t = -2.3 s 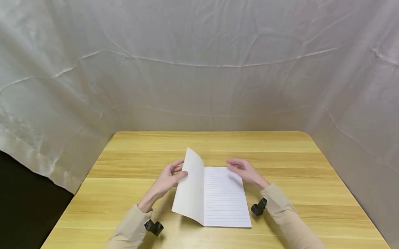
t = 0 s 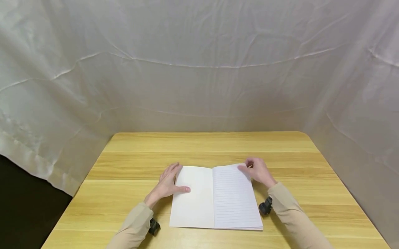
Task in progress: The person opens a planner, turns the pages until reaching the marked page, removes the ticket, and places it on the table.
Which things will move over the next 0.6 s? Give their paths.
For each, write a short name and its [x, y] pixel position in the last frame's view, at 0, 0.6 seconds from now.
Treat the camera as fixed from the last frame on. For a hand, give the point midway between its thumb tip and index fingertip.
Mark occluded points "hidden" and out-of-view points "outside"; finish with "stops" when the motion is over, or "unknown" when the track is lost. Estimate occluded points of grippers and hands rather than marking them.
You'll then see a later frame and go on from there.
right hand: [243, 169] [235, 163]

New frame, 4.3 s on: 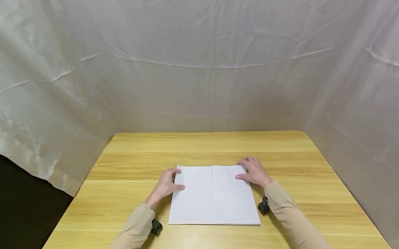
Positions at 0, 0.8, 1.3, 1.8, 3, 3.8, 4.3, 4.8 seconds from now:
left hand: [184, 180] [182, 181] [182, 180] [184, 179] [197, 174] [202, 179] [194, 179] [192, 178]
right hand: [237, 171] [241, 169] [241, 165] [241, 164] [222, 176] [219, 183] [227, 175] [235, 173]

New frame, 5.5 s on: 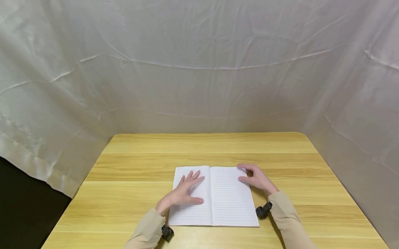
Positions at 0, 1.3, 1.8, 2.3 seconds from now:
right hand: [239, 172] [242, 167] [244, 166] [240, 167]

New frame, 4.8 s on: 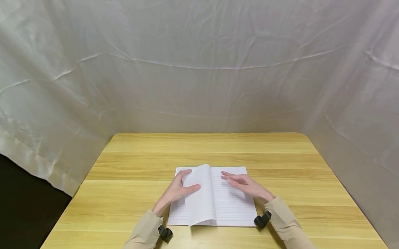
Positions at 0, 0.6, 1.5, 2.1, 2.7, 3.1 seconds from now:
right hand: [225, 179] [233, 177] [239, 171] [239, 169] [241, 169] [242, 170]

